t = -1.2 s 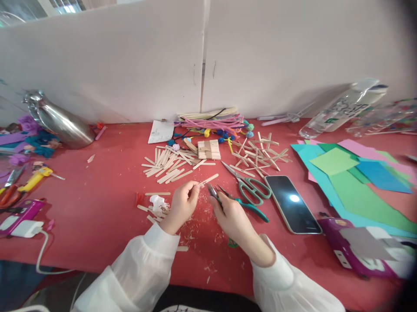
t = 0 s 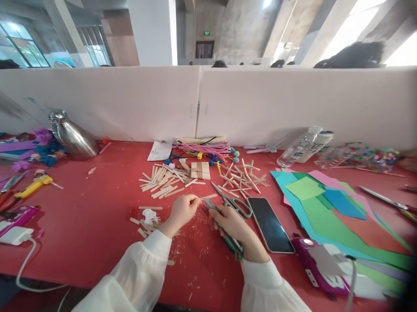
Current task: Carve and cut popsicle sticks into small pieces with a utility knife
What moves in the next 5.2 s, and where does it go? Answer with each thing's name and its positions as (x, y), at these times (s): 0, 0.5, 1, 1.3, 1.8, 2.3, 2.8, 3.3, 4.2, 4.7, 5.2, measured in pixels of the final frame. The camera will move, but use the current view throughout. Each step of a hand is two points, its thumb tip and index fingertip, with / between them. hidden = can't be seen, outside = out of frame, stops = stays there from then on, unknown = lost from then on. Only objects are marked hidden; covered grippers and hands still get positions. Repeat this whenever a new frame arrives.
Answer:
green utility knife: (225, 231) (220, 215) (244, 204) (250, 205) (253, 203) (250, 195) (238, 190) (240, 190) (232, 198) (218, 213) (216, 216)
notched popsicle stick: (207, 198) (202, 202) hidden hidden hidden hidden hidden (227, 186) (215, 190) stops
wooden popsicle stick: hidden hidden hidden hidden hidden hidden hidden hidden (175, 192) (199, 207) (197, 207)
left hand: (198, 198)/(199, 207) (198, 198)/(194, 210) (197, 199)/(191, 206) (196, 195)/(192, 206) (183, 191)/(181, 196) (165, 195)/(166, 195) (167, 195)/(167, 196) (167, 195)/(168, 196) (177, 193)/(177, 194) (200, 206)/(197, 210) (199, 213)/(199, 211)
right hand: (212, 211)/(218, 219) (207, 197)/(212, 204) (232, 190)/(236, 197) (240, 191)/(244, 193) (242, 193)/(246, 196) (244, 197)/(244, 194) (237, 195)/(238, 193) (236, 194)/(236, 196) (227, 201)/(232, 196) (205, 199)/(207, 201) (204, 199)/(205, 198)

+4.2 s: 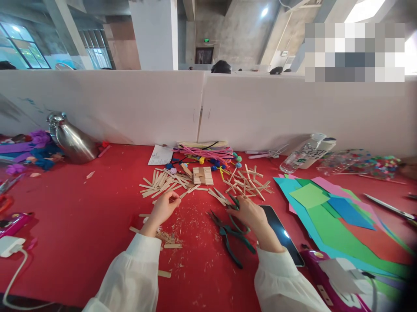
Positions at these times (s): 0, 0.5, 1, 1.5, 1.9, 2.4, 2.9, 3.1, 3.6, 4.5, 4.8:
green utility knife: (236, 205) (224, 224) (222, 227) (220, 228) (214, 224) (215, 230) (227, 225) (233, 223) (235, 239) (230, 252) (230, 253)
wooden popsicle stick: (177, 198) (203, 217) (201, 216) (204, 224) (196, 224) (197, 222) (199, 227) (199, 227) (198, 232) (199, 236) (199, 236)
left hand: (179, 200)/(179, 201) (205, 215)/(201, 219) (204, 222)/(203, 220) (208, 228)/(206, 233) (196, 229)/(195, 227) (196, 230)/(195, 233) (198, 234)/(200, 216) (203, 241)/(201, 215) (196, 266)/(201, 227) (180, 209)/(182, 208) (160, 266)/(174, 217)
right hand: (231, 209)/(235, 203) (210, 207)/(212, 209) (209, 208)/(209, 207) (207, 210)/(211, 218) (206, 223)/(204, 219) (208, 224)/(203, 220) unknown

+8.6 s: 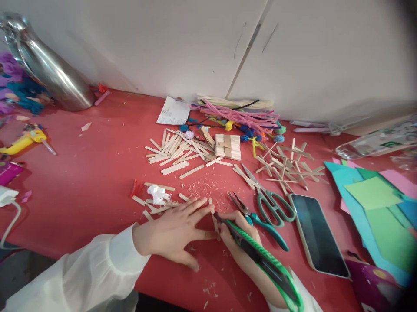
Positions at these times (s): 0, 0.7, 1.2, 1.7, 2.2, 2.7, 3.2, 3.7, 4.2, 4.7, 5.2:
green utility knife: hidden hidden (255, 263) (255, 269) (264, 261) (264, 259) (261, 263) (269, 266) (283, 261) (279, 260) (276, 268)

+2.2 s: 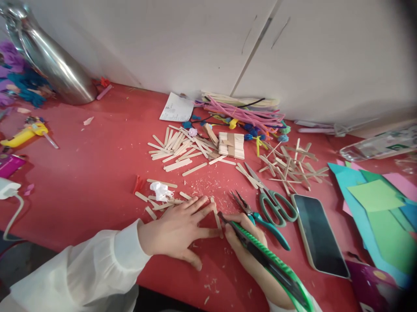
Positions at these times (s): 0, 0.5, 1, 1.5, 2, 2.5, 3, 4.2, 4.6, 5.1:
green utility knife: (267, 259) (267, 257) (264, 261) (272, 265) (286, 260) (282, 258) (279, 266) (262, 271) (268, 278) (258, 265)
right hand: (229, 224)/(226, 220) (229, 223)/(226, 222) (228, 228)/(223, 227) (232, 230)/(229, 228) (242, 221)/(239, 217) (239, 221)/(235, 217) (236, 230)/(233, 228) (230, 233)/(226, 231) (231, 237)/(228, 235) (234, 225)/(232, 217)

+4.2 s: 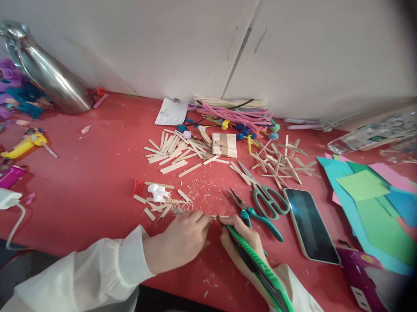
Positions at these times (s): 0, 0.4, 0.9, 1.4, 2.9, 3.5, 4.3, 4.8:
green utility knife: (255, 262) (260, 268) (252, 256) (264, 256) (262, 255) (264, 254) (261, 255) (259, 259)
left hand: (209, 241)/(206, 229) (209, 242)/(207, 230) (207, 239)/(204, 228) (208, 251)/(215, 226) (205, 253)/(214, 237) (208, 239)/(205, 227) (208, 240)/(208, 231) (208, 244)/(210, 229)
right hand: (225, 229)/(221, 227) (226, 232)/(222, 230) (228, 221)/(226, 213) (229, 222)/(227, 217) (224, 223)/(221, 221) (228, 222)/(224, 219) (227, 224)/(222, 221) (225, 226)/(222, 222)

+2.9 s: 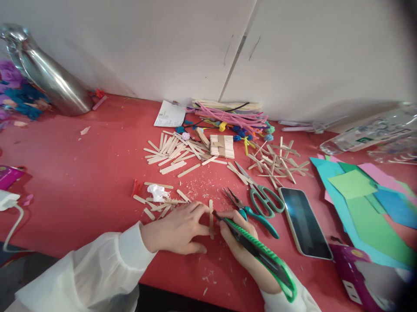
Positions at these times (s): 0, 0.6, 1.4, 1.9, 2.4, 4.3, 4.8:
green utility knife: (259, 251) (261, 251) (258, 252) (256, 256) (258, 255) hidden (278, 206)
wooden popsicle stick: (211, 218) (209, 216) (214, 214) (213, 214) (213, 215) (218, 178) (232, 196)
left hand: (205, 251)/(213, 235) (208, 237)/(204, 226) (207, 239)/(207, 229) (207, 243)/(209, 228) (207, 245)/(209, 228) (222, 187)/(216, 185) (234, 205)/(226, 208)

